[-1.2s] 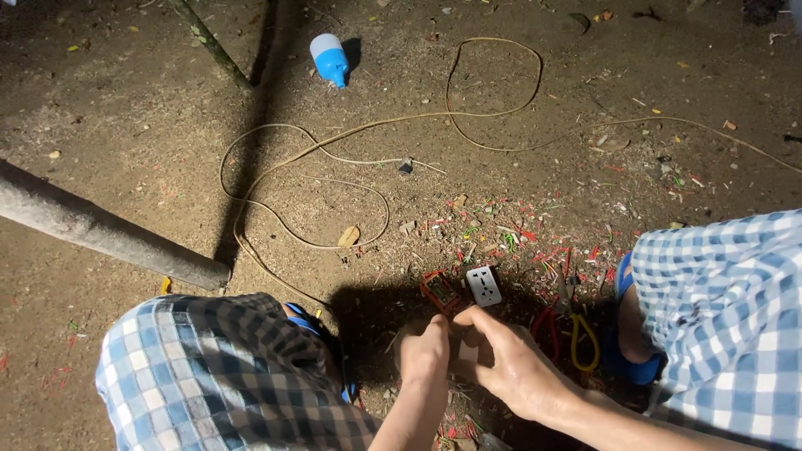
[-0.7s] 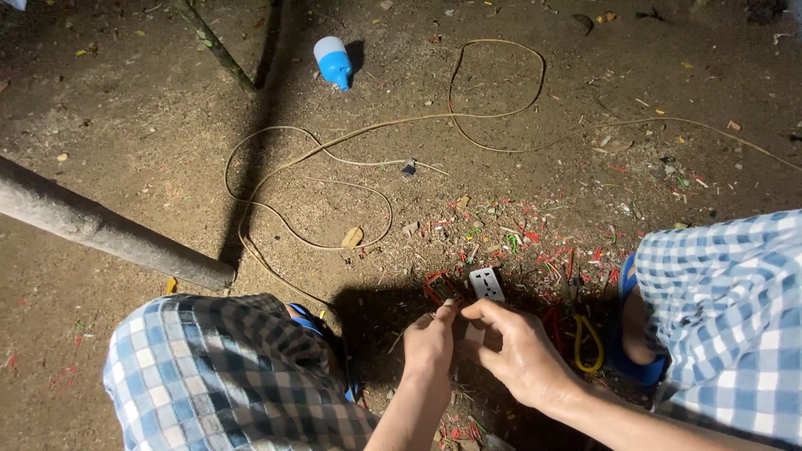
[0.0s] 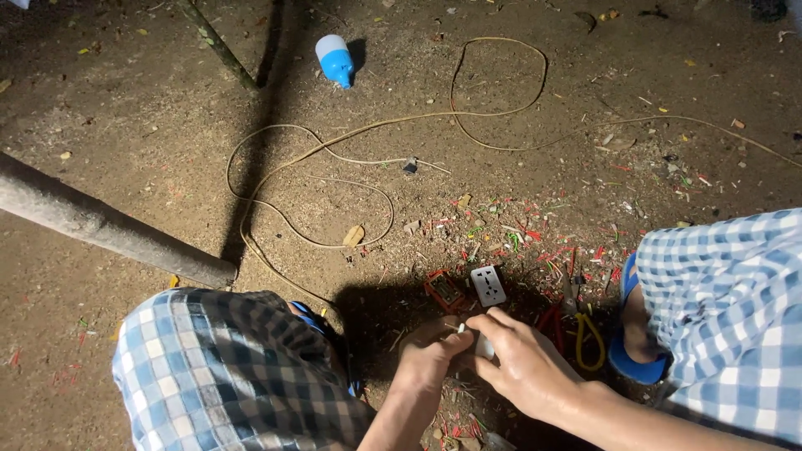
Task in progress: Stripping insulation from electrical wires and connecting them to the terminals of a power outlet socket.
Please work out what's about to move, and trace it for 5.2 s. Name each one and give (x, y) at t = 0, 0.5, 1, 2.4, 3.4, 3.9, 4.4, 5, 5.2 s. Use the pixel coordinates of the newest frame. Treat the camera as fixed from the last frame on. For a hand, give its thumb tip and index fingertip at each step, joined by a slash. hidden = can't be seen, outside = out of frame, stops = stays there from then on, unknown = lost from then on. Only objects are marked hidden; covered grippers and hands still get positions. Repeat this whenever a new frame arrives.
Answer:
white socket housing box: (484, 347) hidden hidden (489, 349) (489, 350) (492, 355) (493, 361) (499, 355) (502, 357)
yellowish electrical cable: hidden hidden hidden hidden (614, 428) (615, 426) (606, 413) (596, 399) (579, 391)
left hand: (466, 338)/(465, 331) (472, 341)/(465, 325) (475, 339)/(478, 340) (472, 331)/(476, 347) (465, 341)/(477, 350) (470, 342)/(482, 350) (473, 345)/(481, 355) (477, 341)/(483, 346) (482, 343)/(485, 346)
right hand: (481, 367)/(465, 335) (482, 368)/(468, 334) (489, 364)/(478, 327) (481, 362)/(468, 354) (488, 360)/(465, 342) (485, 337)/(474, 327) (486, 346)/(490, 353) (488, 334)/(489, 337) (489, 334)/(491, 339)

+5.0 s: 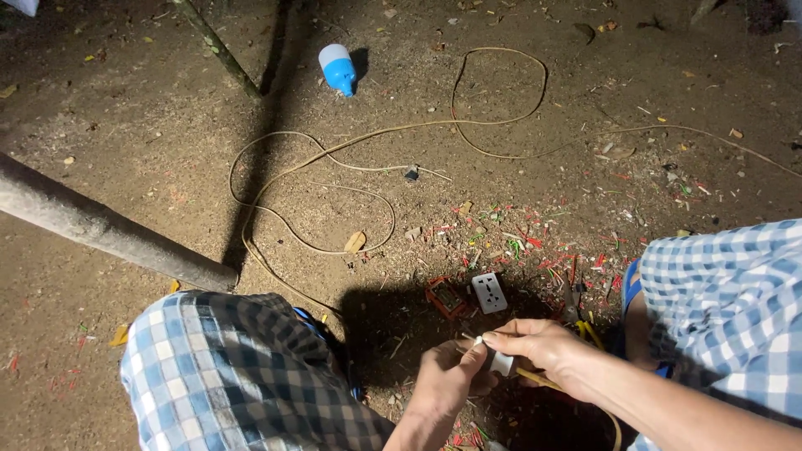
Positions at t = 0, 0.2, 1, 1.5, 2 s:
white socket housing box: (501, 363) (504, 365) (506, 372) (511, 375) (485, 358)
yellowish electrical cable: (599, 408) (582, 400) (579, 407) (581, 404) hidden
left hand: (479, 349)/(485, 354) (485, 351)/(487, 353) (495, 348)/(490, 353) (498, 350)/(496, 357) (467, 342)/(469, 349)
right hand: (490, 342)/(491, 345) (491, 341)/(493, 347) (500, 344)/(503, 363) (500, 346)/(497, 358) (488, 374)/(466, 348)

